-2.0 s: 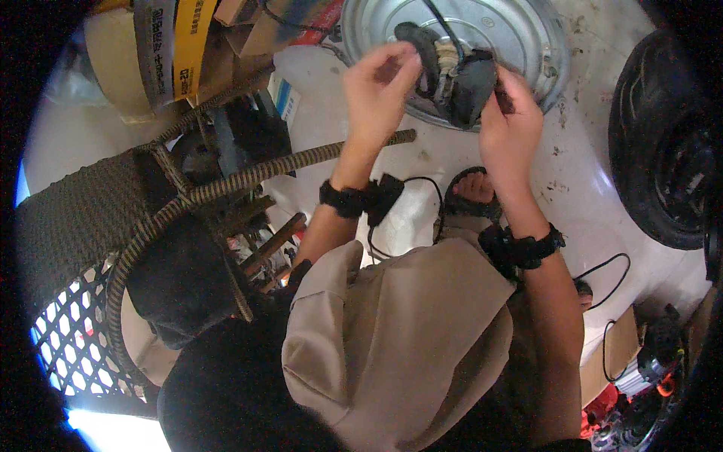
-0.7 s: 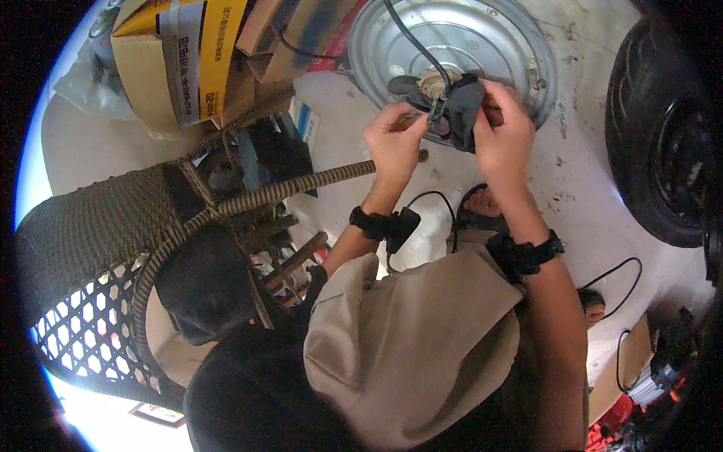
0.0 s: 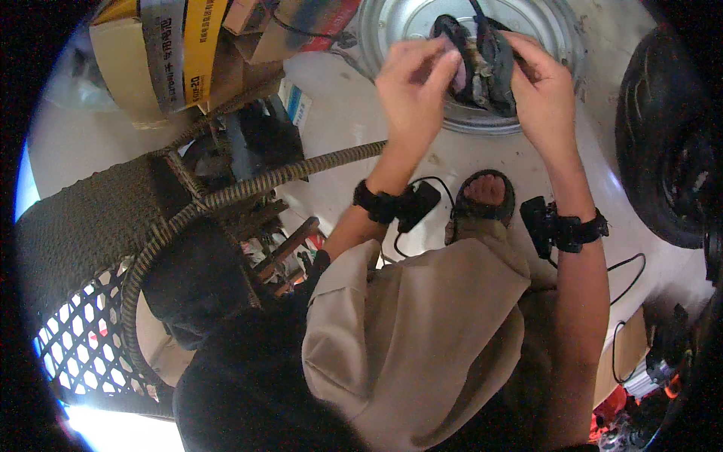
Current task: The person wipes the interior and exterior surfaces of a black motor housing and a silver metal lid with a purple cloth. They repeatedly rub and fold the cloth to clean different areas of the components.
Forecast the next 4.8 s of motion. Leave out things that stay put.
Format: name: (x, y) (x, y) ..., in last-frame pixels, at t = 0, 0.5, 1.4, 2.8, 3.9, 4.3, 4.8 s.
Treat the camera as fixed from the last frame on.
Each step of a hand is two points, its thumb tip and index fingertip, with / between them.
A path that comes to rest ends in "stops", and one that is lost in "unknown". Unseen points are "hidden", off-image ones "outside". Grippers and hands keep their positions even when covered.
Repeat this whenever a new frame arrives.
grease-stained dark purple cloth: (483, 70) (484, 76) (481, 93) (484, 94) (466, 89) (460, 91) (468, 88)
left hand: (445, 61)/(432, 47) (460, 44)/(451, 45) (456, 102)/(454, 95) (449, 47)/(447, 43) (448, 47)/(449, 37) (416, 89)/(409, 74) (438, 99)/(417, 81)
right hand: (506, 53)/(499, 33) (500, 52)/(493, 41) (498, 98)/(501, 80) (529, 110)/(525, 102) (475, 86)/(478, 69) (468, 95)/(475, 72) (471, 96)/(483, 74)

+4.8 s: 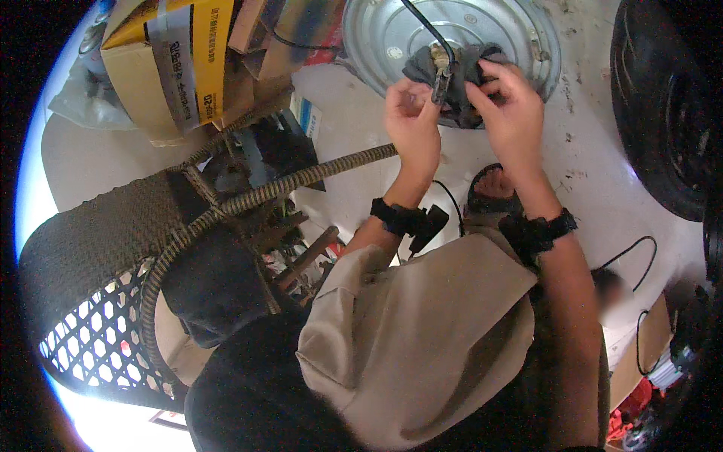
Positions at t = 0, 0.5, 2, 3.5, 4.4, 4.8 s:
grease-stained dark purple cloth: (463, 81) (463, 78) (467, 84) (457, 90) (483, 86) (485, 87)
left hand: (436, 96)/(415, 81) (439, 74)/(423, 58) (444, 96)/(418, 74) (415, 70)/(412, 68) (441, 46)/(436, 43) (443, 52)/(438, 55)
right hand: (466, 89)/(475, 66) (475, 73)/(492, 65) (479, 94)/(486, 75) (481, 83)/(485, 74) (509, 77)/(509, 64) (511, 74)/(506, 61)

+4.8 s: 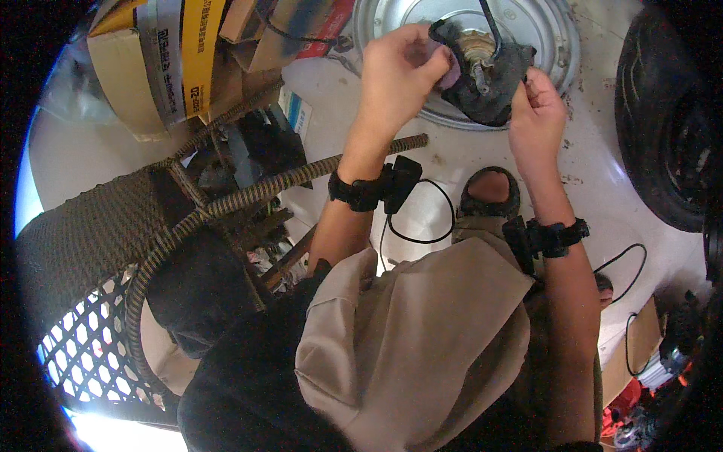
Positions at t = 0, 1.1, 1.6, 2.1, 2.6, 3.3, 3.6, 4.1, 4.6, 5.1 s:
grease-stained dark purple cloth: (488, 90) (489, 89) (487, 84) (505, 83) (481, 65) (479, 71) (472, 73) (458, 95) (484, 108) (513, 112)
left hand: (449, 52)/(443, 55) (448, 53)/(442, 51) (452, 50)/(444, 53) (448, 36)/(436, 28) (471, 34)/(461, 22) (447, 52)/(438, 44) (437, 86)/(434, 82) (435, 104)/(430, 95) (439, 125)/(426, 129) (491, 138)/(483, 125)
right hand: (514, 79)/(509, 65) (513, 66)/(509, 52) (516, 51)/(515, 42) (546, 74)/(535, 64) (511, 62)/(503, 45) (507, 43)/(505, 38) (490, 68)/(490, 60) (465, 107)/(466, 94) (522, 102)/(525, 98) (515, 128)/(530, 113)

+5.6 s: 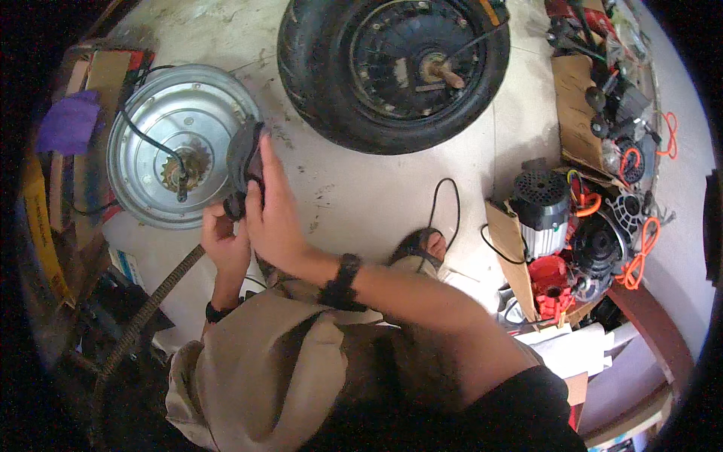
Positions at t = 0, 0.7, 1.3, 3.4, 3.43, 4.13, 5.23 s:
grease-stained dark purple cloth: (243, 165) (365, 103) (324, 18) (469, 164) (475, 161) (481, 64) (480, 180)
black hub motor wheel with tire: (395, 59) (395, 59) (395, 59) (395, 59) (395, 59) (395, 59) (362, 64)
left hand: (244, 212)/(230, 207) (321, 111)/(304, 92) (324, 74)/(294, 50) (419, 208)/(428, 179) (426, 203)/(435, 174) (462, 73)/(480, 55) (296, 8)/(301, 17)
right hand: (254, 185)/(268, 136) (408, 118)/(414, 67) (338, 44)/outside (455, 163)/(484, 141) (461, 156)/(492, 137) (474, 62)/(500, 31) (491, 190)/(490, 169)

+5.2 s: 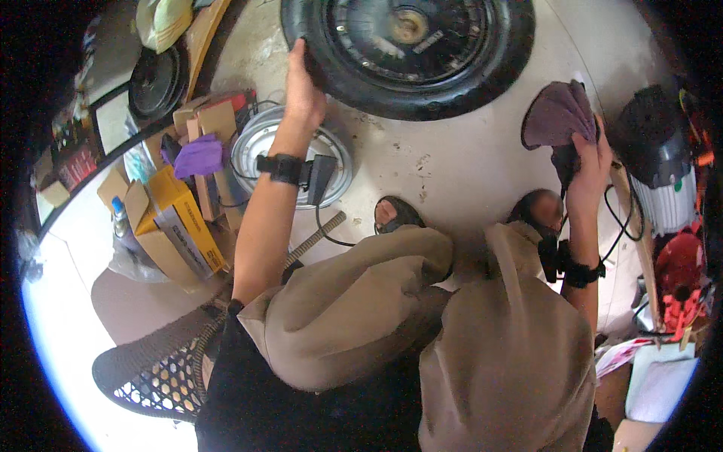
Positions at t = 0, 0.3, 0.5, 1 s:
black hub motor wheel with tire: (409, 34) (416, 27) (425, 16) (421, 11)
left hand: (291, 40)/(314, 35) (299, 40)/(319, 38) (311, 14)/(327, 20) (337, 18)/(324, 28)
right hand: (574, 129)/(570, 101) (569, 119)/(567, 102) (576, 119)/(572, 102) (585, 139)/(598, 93)

